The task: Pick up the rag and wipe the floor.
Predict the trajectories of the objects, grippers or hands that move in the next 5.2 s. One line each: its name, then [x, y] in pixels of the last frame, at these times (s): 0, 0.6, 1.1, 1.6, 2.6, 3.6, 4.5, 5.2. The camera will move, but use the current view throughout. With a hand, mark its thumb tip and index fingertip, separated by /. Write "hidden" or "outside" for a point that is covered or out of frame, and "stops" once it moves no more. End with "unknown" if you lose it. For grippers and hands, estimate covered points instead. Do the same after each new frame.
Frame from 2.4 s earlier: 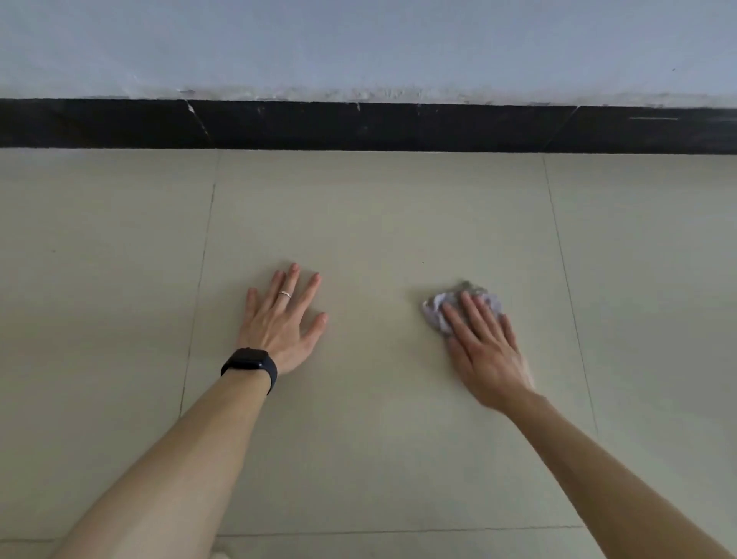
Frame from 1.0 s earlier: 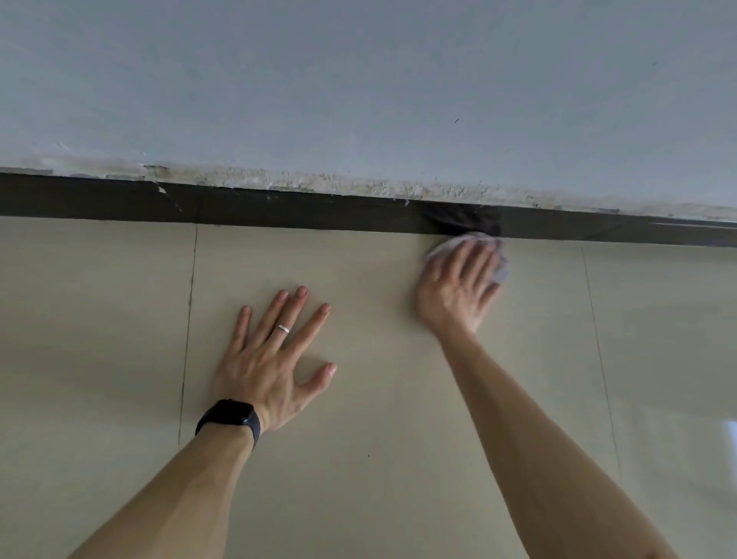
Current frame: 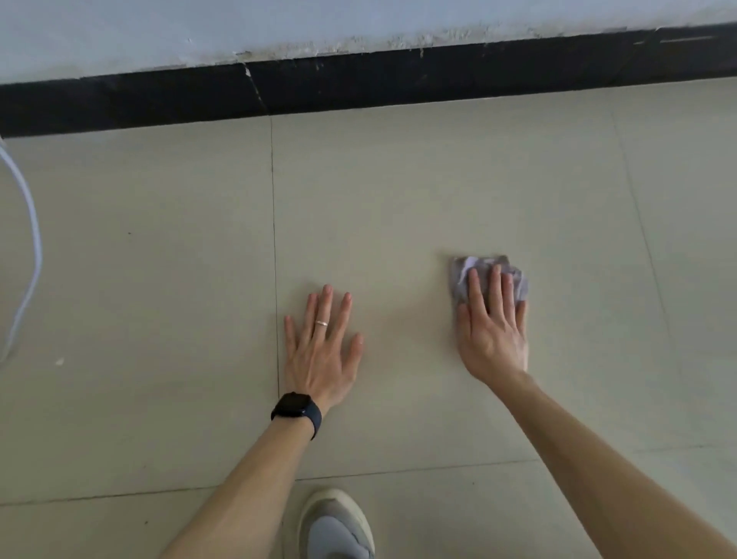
small grey rag: [488, 281] [414, 327] [323, 266] [296, 215] [275, 267] [329, 282] [304, 341] [197, 431]
left hand: [355, 336]/[343, 297] [322, 372]/[313, 332] [233, 295]/[214, 262] [240, 282]/[217, 248] [238, 283]/[213, 248] [237, 298]/[221, 267] [247, 403]/[218, 370] outside
right hand: [466, 306]/[476, 272] [394, 355]/[396, 317] [314, 299]/[310, 261] [288, 245]/[286, 208] [273, 307]/[258, 275] [318, 317]/[313, 278] [316, 370]/[291, 339] [215, 465]/[186, 435]

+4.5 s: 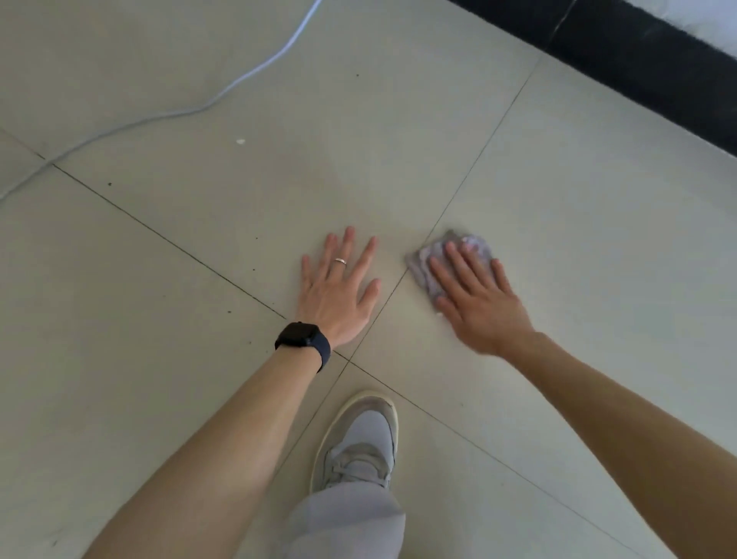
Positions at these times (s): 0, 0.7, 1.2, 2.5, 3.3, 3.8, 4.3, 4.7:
small grey rag: [450, 264] [321, 271] [264, 278] [390, 106] [517, 57] [415, 139] [302, 216] [358, 174]
left hand: [374, 279]/[369, 235] [179, 359]/[148, 340] [175, 356]/[146, 338] [351, 182]/[342, 142] [353, 179]/[345, 141] [345, 183]/[340, 148] [216, 285]/[186, 258] [191, 363]/[160, 338]
right hand: [443, 294]/[439, 255] [316, 306]/[309, 268] [272, 309]/[252, 279] [381, 136]/[377, 102] [504, 76]/[514, 47] [409, 167]/[404, 136] [300, 249]/[288, 215] [354, 199]/[352, 167]

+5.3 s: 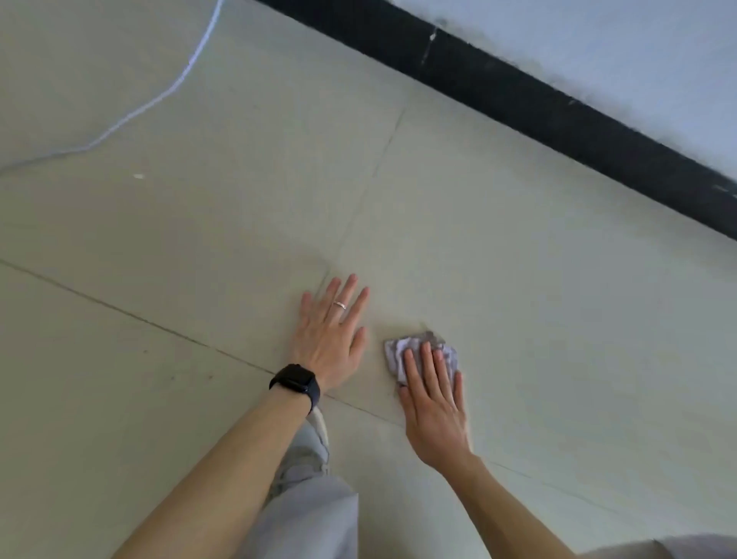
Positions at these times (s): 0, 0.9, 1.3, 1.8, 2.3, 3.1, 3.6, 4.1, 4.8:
small grey rag: [420, 357] [571, 429] [599, 507] hidden hidden hidden hidden hidden hidden
left hand: [360, 330]/[361, 290] [453, 373]/[458, 330] [502, 426]/[496, 389] unknown
right hand: [409, 388]/[413, 351] [541, 435]/[571, 423] [641, 557]/[588, 502] unknown

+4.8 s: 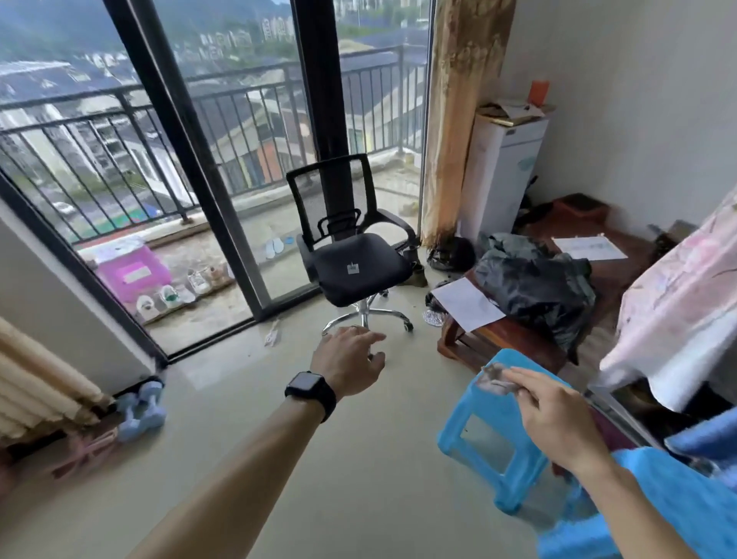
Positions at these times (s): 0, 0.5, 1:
small grey rag: [496, 379] [501, 351] [528, 381]
left hand: [383, 350]/[386, 333] [449, 315]/[453, 312] [495, 372]/[501, 364]
right hand: [525, 395]/[503, 379] [515, 360]/[508, 352] [536, 390]/[533, 382]

